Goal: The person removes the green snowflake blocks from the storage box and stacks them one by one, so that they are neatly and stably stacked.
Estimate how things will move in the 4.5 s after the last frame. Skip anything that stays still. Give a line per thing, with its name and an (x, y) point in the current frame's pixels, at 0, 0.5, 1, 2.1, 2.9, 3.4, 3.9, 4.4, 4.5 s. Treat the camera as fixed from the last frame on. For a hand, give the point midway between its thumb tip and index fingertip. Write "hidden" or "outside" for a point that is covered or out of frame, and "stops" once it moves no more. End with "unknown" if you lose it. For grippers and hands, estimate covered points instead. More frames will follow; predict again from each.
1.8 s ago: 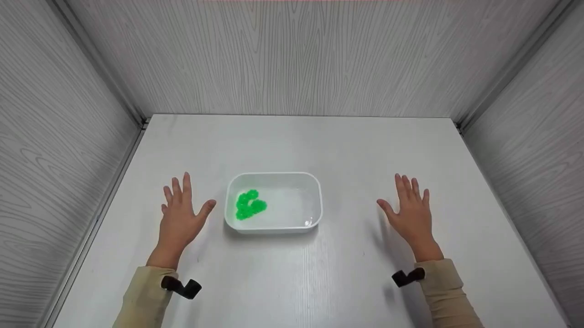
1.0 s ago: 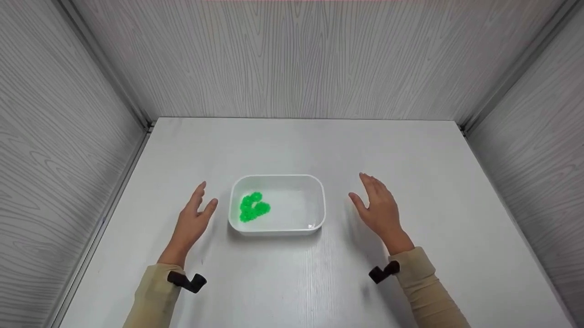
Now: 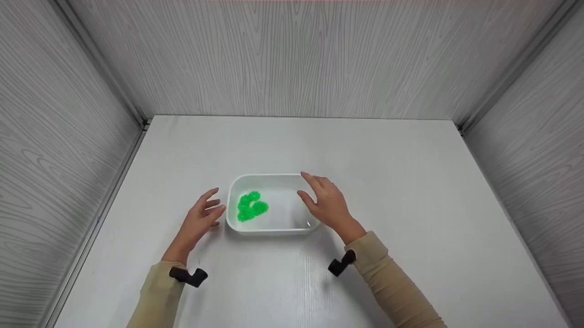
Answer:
right hand: (296, 179) (274, 185) (262, 193) (253, 204) (246, 210) (247, 208) (251, 206) (255, 206) (257, 204)

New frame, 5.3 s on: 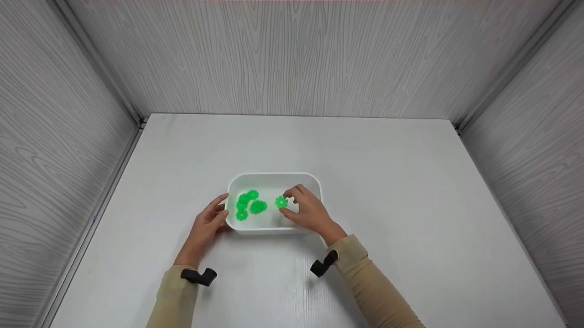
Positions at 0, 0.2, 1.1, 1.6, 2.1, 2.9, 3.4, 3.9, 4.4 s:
green snowflake block: (281, 201) (286, 202) (327, 200) (352, 206) (359, 211) stops
right hand: (278, 199) (283, 199) (324, 197) (348, 203) (357, 207) (357, 208) (350, 203) (330, 194) (311, 189)

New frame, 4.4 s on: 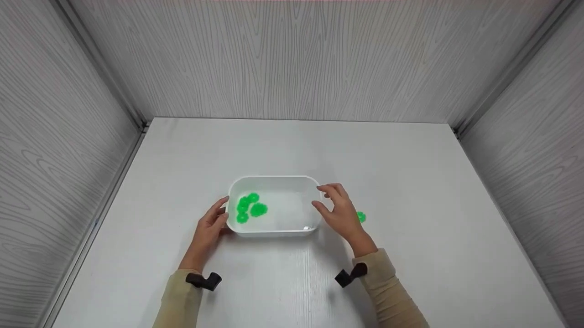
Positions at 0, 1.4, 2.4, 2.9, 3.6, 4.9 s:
green snowflake block: hidden hidden hidden (257, 210) (257, 208) (271, 201)
right hand: (311, 192) (257, 192) (253, 202) (252, 208) (254, 204) (268, 198)

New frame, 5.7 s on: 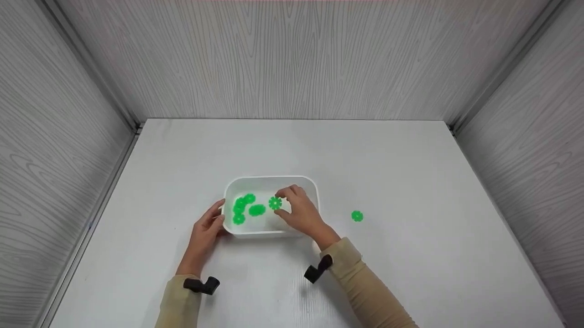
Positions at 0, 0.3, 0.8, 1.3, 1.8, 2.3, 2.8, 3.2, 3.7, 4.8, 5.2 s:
green snowflake block: (275, 203) (281, 202) (296, 202) (314, 200) (331, 202) (347, 208) (357, 214) stops
right hand: (272, 199) (278, 199) (292, 199) (310, 198) (327, 199) (342, 206) (353, 212) (356, 212) (355, 212) (336, 201) (327, 197)

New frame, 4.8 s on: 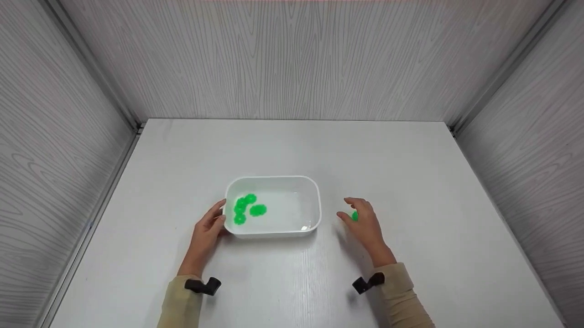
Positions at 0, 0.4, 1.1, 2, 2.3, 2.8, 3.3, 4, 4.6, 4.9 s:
right hand: (337, 202) (327, 198) (300, 196) (266, 197) (260, 196) (253, 201) (250, 205) (252, 207) (251, 202) (252, 201)

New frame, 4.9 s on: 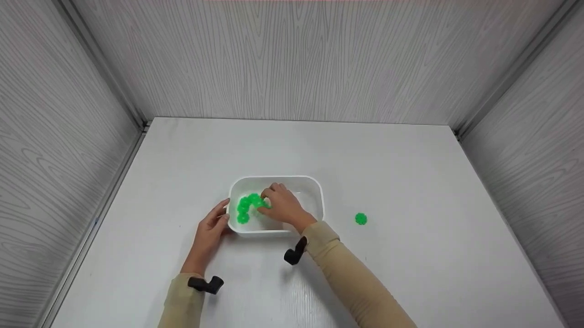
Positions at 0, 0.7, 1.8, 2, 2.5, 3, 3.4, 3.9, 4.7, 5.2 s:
green snowflake block: (258, 202) (265, 208) (278, 211) (281, 210) (291, 212) (307, 214) (319, 218) (337, 219) (363, 216) (362, 217)
right hand: (256, 201) (263, 204) (275, 207) (279, 206) (289, 209) (304, 211) (315, 215) (333, 216) (359, 215) (359, 215)

